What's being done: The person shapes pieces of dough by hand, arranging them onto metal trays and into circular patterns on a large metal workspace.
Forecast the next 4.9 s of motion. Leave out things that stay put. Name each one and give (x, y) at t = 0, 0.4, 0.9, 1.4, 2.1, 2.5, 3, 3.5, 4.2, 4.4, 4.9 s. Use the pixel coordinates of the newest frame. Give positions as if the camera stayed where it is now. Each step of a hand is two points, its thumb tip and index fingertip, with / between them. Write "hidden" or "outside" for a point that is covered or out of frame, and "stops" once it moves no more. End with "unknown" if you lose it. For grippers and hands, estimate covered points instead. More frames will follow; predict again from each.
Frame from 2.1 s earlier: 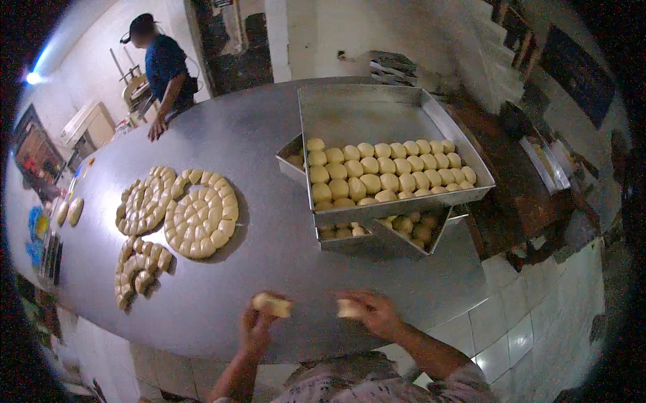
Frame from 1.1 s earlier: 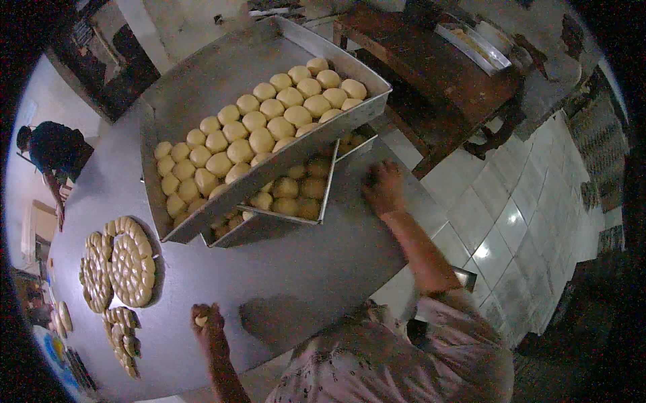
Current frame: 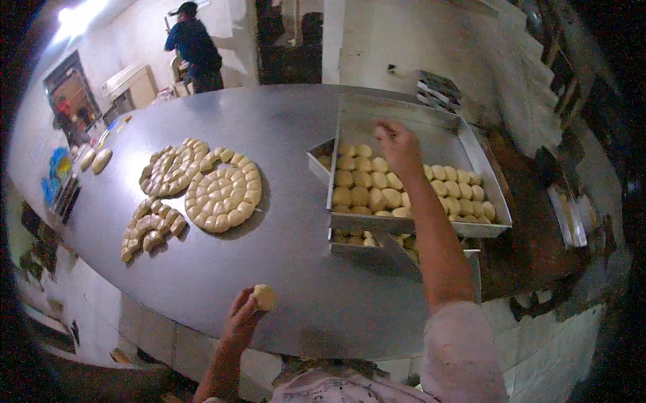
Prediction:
dough piece: (263, 297) (372, 321) (430, 319) (462, 285) (506, 220) (375, 146) (379, 149) (383, 153) stops
dough piece: hidden (172, 227) (173, 221) (250, 269) (229, 298) (246, 289) (412, 312) (431, 306) (458, 295) (466, 291) (393, 153)
dough piece: hidden hidden hidden hidden hidden hidden (153, 242) (183, 243) (290, 278) (264, 279) (268, 291)
dough piece: hidden hidden hidden hidden hidden hidden (147, 249) (172, 262) (232, 286) (258, 293) (253, 303)
left hand: (255, 293)/(262, 289) (234, 282)/(238, 275) (185, 225)/(181, 220) (257, 265)/(249, 270) (241, 292)/(233, 299) (237, 280)/(249, 279) (149, 262)/(140, 260) (180, 245)/(181, 243) (289, 291)/(283, 276) (269, 293)/(259, 278) (270, 307)/(261, 287)
right hand: (373, 134)/(373, 130) (356, 309)/(354, 301) (418, 313)/(429, 309) (445, 281)/(455, 278) (501, 222)/(509, 209) (366, 139)/(365, 133) (416, 305)/(421, 292) (428, 296)/(439, 294) (425, 301)/(431, 291) (469, 291)/(470, 280) (409, 132)/(406, 129)

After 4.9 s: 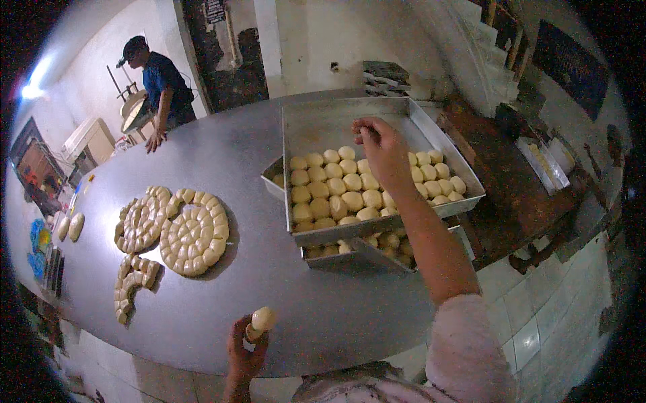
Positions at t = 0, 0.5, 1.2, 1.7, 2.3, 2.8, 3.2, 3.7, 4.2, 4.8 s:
dough piece: (263, 318) (348, 312) (433, 293) (417, 243) (378, 153) stops
dough piece: (252, 333) (228, 324) (317, 327) (333, 318) (308, 324) (403, 319) (426, 317) hidden hidden (467, 176)
dough piece: hidden hidden hidden hidden hidden (146, 273) (157, 262) (228, 282) (348, 297) (321, 315)
left hand: (269, 333)/(255, 316) (235, 325)/(236, 320) (323, 334)/(318, 324) (350, 324)/(337, 322) (296, 316)/(302, 317) (197, 314)/(201, 310) (171, 263)/(151, 255) (246, 283)/(232, 266) (327, 300)/(316, 286) (304, 338)/(297, 327)
right hand: (359, 129)/(356, 126) (417, 313)/(418, 302) (422, 296)/(431, 282) (443, 275)/(449, 264) (382, 127)/(384, 126) (394, 321)/(396, 305) (417, 316)/(428, 304) (435, 267)/(443, 264) (431, 277)/(434, 267) (481, 171)/(474, 155)

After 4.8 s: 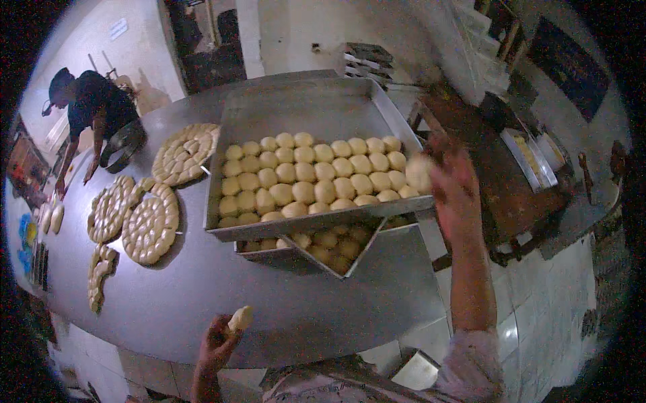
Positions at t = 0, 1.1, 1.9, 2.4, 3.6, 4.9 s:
dough piece: (419, 171) (331, 135) stops
dough piece: (240, 318) hidden hidden (378, 106) hidden (348, 133)
dough piece: hidden (206, 318) (218, 314) (239, 317) (326, 298) (365, 131)
left hand: (240, 335)/(235, 322) (222, 318)/(211, 318) (234, 311)/(221, 314) (244, 316)/(240, 316) (99, 281)/(92, 282) (207, 308)/(190, 294)
right hand: (437, 166)/(432, 145) (371, 270)/(383, 261) (377, 305)/(383, 291) (382, 102)/(389, 94) (310, 294)/(316, 280) (382, 101)/(385, 95)

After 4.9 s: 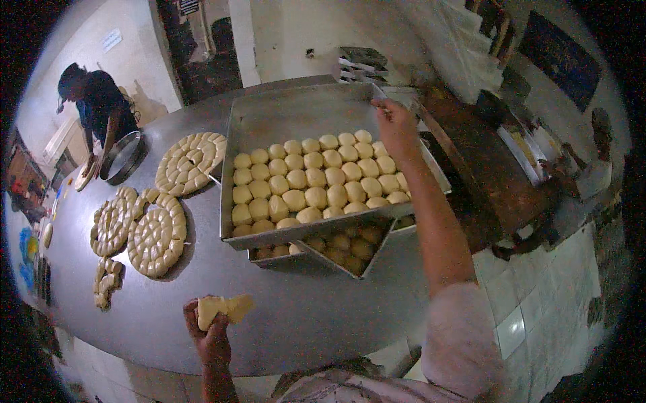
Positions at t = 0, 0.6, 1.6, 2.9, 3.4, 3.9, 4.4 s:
dough piece: (239, 307) (349, 301) hidden (370, 137) stops
dough piece: (212, 305) (216, 321) (271, 311) hidden hidden hidden (451, 189)
dough piece: (205, 320) (200, 328) (259, 312) (184, 323) (235, 321) (237, 312) (241, 321)
left hand: (221, 315)/(203, 303) (208, 331)/(205, 315) (266, 323)/(259, 305) (195, 324)/(189, 320) (241, 332)/(231, 318) (256, 309)/(248, 311) (263, 317)/(250, 317)
right hand: (377, 108)/(379, 102) (349, 291)/(358, 277) (393, 274)/(400, 264) (375, 303)/(380, 288) (375, 274)/(386, 267) (392, 278)/(399, 267) (463, 189)/(461, 175)

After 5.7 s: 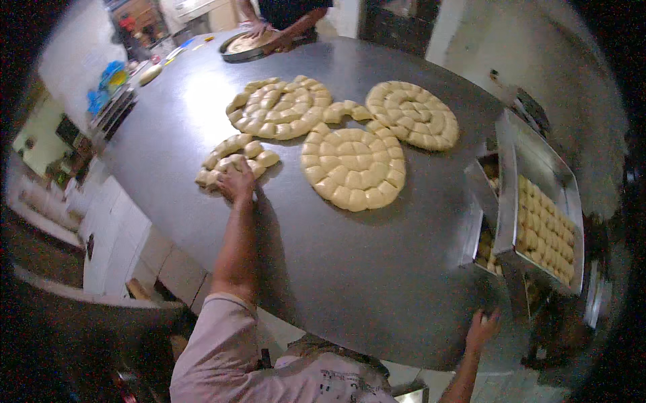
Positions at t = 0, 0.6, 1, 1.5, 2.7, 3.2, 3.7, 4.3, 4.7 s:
dough piece: (485, 319) (477, 330) (498, 340) (501, 157) (516, 166) stops
dough piece: (236, 161) (260, 227) (340, 266) (355, 286) hidden (508, 328) (583, 278) hidden hidden
dough piece: hidden (264, 210) (355, 256) (360, 282) (401, 287) (406, 286) (370, 291) (415, 294) (450, 310)
left hand: (242, 160)/(230, 164) (275, 209)/(270, 206) (359, 255)/(355, 247) (375, 286)/(358, 255) (398, 287)/(397, 281) (419, 288)/(412, 288) (386, 291)/(373, 288) (388, 297)/(393, 284) (203, 187)/(192, 190)
right hand: (476, 309)/(484, 307) (475, 322)/(483, 318) (511, 340)/(516, 323) (524, 143)/(523, 138) (489, 317)/(497, 316) (506, 327)/(512, 324) (583, 283)/(588, 274) (413, 307)/(411, 282) (469, 306)/(477, 299)

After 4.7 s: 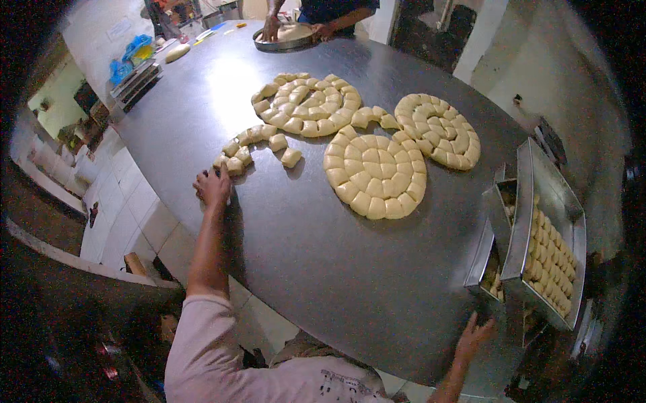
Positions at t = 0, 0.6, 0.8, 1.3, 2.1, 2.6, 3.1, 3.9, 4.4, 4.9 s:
dough piece: (451, 329) (477, 346) (481, 350) (493, 361) (552, 213) stops
dough piece: hidden hidden (316, 235) (372, 271) (447, 319) (473, 343) (487, 355) (591, 308) (556, 218) (556, 218)
dough piece: hidden hidden hidden (362, 261) (432, 319) (360, 265) (391, 270) (389, 308) (421, 309) hidden
dough piece: hidden (258, 194) (332, 258) (435, 308) stops
dough piece: hidden (250, 166) (317, 214) (356, 235) (374, 288) (374, 288) (374, 288) (374, 288) (374, 288) (365, 278)
left hand: (219, 168)/(207, 170) (260, 172)/(265, 167) (320, 211)/(331, 213) (366, 244)/(360, 234) (425, 318)/(437, 302) (371, 274)/(364, 266) (398, 275)/(394, 266) (405, 310)/(398, 307) (408, 327)/(410, 308) (361, 282)/(367, 270)
right hand: (467, 327)/(476, 321) (470, 338)/(478, 337) (462, 334)/(467, 333) (495, 362)/(501, 349) (450, 335)/(454, 309) (461, 335)/(470, 332) (480, 348)/(491, 346) (591, 315)/(595, 308) (495, 300)/(499, 279) (486, 339)/(497, 338)

